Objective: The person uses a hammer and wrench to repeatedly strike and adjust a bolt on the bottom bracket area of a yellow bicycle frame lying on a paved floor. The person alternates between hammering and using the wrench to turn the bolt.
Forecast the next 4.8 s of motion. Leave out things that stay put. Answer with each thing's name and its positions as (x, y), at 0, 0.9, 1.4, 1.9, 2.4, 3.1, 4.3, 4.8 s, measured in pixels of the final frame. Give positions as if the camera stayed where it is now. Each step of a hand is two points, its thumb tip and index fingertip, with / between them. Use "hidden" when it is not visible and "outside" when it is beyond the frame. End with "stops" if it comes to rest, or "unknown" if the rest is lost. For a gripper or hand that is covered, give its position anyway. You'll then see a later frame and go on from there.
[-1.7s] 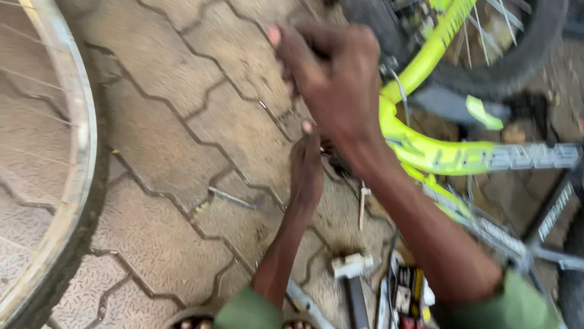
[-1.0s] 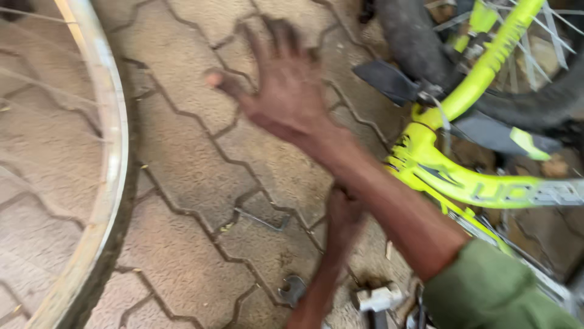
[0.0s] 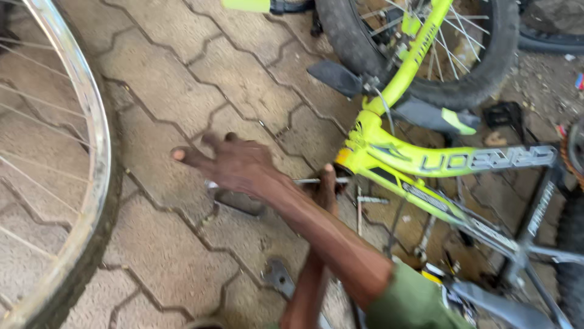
large black open-ended wrench: (278, 183) (468, 201) (431, 202) (425, 193) (420, 190) (425, 192) (314, 103) (316, 167)
left hand: (347, 191)/(327, 159) (382, 206)/(324, 163) (370, 198)/(331, 164) (371, 193)/(332, 168) (362, 189)/(331, 169) (375, 181)/(351, 140) (353, 154)/(339, 138) (335, 150)/(333, 133)
right hand: (189, 163)/(217, 145) (565, 204)/(476, 183) (525, 237)/(436, 205) (517, 237)/(432, 198) (507, 227)/(425, 197) (510, 236)/(435, 189) (258, 77)/(290, 109) (154, 104)/(188, 48)

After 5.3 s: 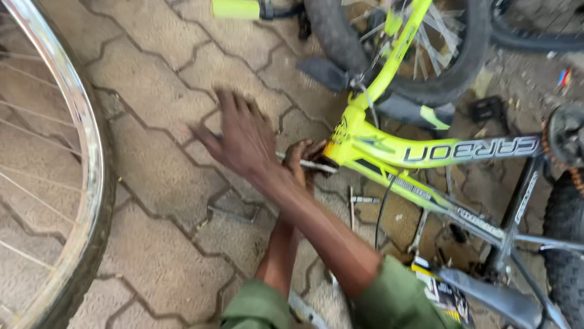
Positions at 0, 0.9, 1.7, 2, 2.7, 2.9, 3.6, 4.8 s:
large black open-ended wrench: (278, 155) (438, 189) (405, 184) (415, 190) (425, 160) (413, 164) (390, 144) (333, 109)
left hand: (317, 152)/(310, 140) (338, 192)/(312, 155) (341, 185)/(316, 160) (357, 181)/(331, 132) (365, 169)/(353, 146) (358, 165)/(346, 146) (352, 163)/(346, 149) (337, 150)/(314, 125)
right hand: (182, 134)/(214, 90) (462, 170)/(451, 170) (427, 170)/(411, 168) (414, 172)/(407, 170) (530, 163)/(472, 146) (523, 188)/(463, 152) (567, 191)/(494, 151) (391, 62)/(345, 66)

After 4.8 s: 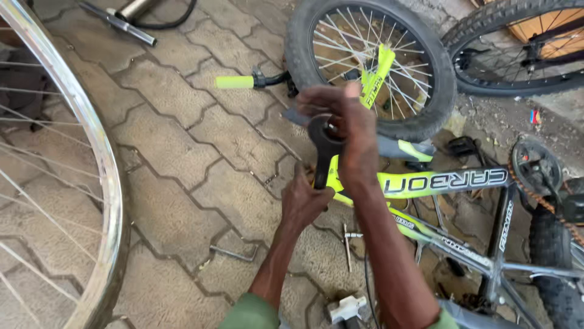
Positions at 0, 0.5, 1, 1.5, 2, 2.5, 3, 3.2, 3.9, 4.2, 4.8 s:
large black open-ended wrench: (324, 154) (266, 129) (300, 154) (281, 154) (398, 185) (386, 197) (379, 201) (373, 198) (382, 197) (382, 196) (358, 168)
neon yellow and black bicycle: (406, 185) (400, 184) (394, 182) stops
left hand: (332, 190)/(310, 169) (326, 180)/(308, 162) (322, 184)/(304, 166) (325, 181)/(306, 149) (324, 217)/(306, 184) (328, 217)/(305, 187) (329, 210)/(307, 186) (326, 209)/(307, 188) (338, 195)/(318, 170) (331, 197)/(323, 188) (328, 190)/(320, 178)
right hand: (366, 113)/(331, 118) (268, 82)/(265, 109) unknown

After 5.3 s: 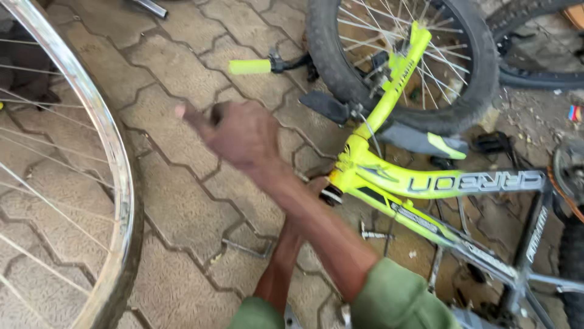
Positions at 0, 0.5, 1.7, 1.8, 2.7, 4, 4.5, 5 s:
large black open-ended wrench: (274, 155) (280, 185) (421, 307) (416, 311) (391, 294) (377, 250) (341, 230) (354, 233)
steel-headed hammer: hidden hidden (354, 325) (337, 300) (320, 251) (309, 237) (312, 240) (312, 245)
left hand: (332, 186)/(322, 165) (319, 189)/(304, 160) (343, 284)/(335, 264) (331, 255)/(323, 234) (324, 235)/(308, 217) (313, 234)/(302, 214) (316, 235)/(306, 225) (315, 228)/(295, 203)
right hand: (195, 119)/(229, 127) (186, 161)/(215, 120) (410, 311)/(403, 308) (403, 314)/(397, 308) (385, 286)/(378, 286) (384, 240)/(390, 234) (345, 243)/(351, 236) (356, 239)/(361, 234)

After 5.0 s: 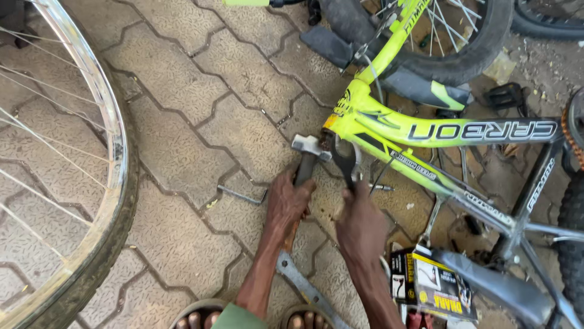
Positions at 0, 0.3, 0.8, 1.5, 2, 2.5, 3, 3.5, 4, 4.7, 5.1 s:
large black open-ended wrench: (351, 178) (482, 231) (480, 223) (477, 211) (406, 181) (391, 176) (380, 178) (382, 181) (385, 178) (389, 180) (383, 168)
steel-headed hammer: (305, 172) (304, 169) (306, 167) (378, 271) stops
left hand: (313, 177)/(292, 153) (311, 184)/(298, 163) (309, 178)/(299, 166) (348, 211)/(344, 222) (343, 161)/(330, 152) (356, 156)/(324, 142) (354, 149)/(324, 138) (355, 153)/(325, 139) (351, 147)/(324, 131) (368, 117)/(381, 85) (369, 117)/(380, 93)
right hand: (354, 184)/(358, 180) (405, 190)/(412, 184) (353, 183)/(357, 179) (505, 185)/(487, 198) (463, 178)/(436, 188) (430, 174)/(417, 177) (397, 191)/(399, 175) (399, 189)/(401, 176) (413, 178)/(406, 178) (423, 172)/(414, 190) (417, 158)/(414, 180)

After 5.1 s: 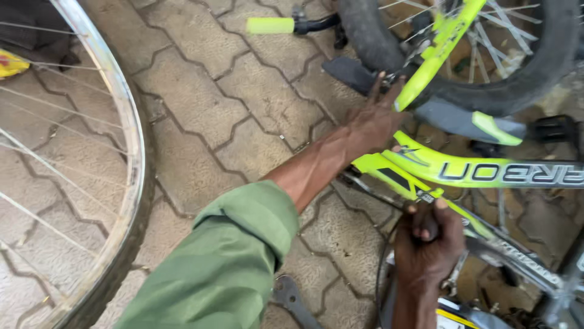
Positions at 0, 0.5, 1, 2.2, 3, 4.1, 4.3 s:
large black open-ended wrench: (406, 209) (427, 217) (433, 218) (437, 206) (455, 207) (426, 165) (345, 115)
left hand: (395, 148)/(408, 123) (400, 141)/(421, 109) (365, 185)/(348, 143) (367, 183)/(351, 143) (407, 199)/(364, 134) (389, 168)/(358, 132) (383, 155)/(344, 128)
right hand: (446, 202)/(442, 228) (454, 204)/(439, 218) (441, 198)/(428, 196) (577, 211)/(507, 228) (580, 189)/(502, 202) outside (382, 71)/(348, 95)

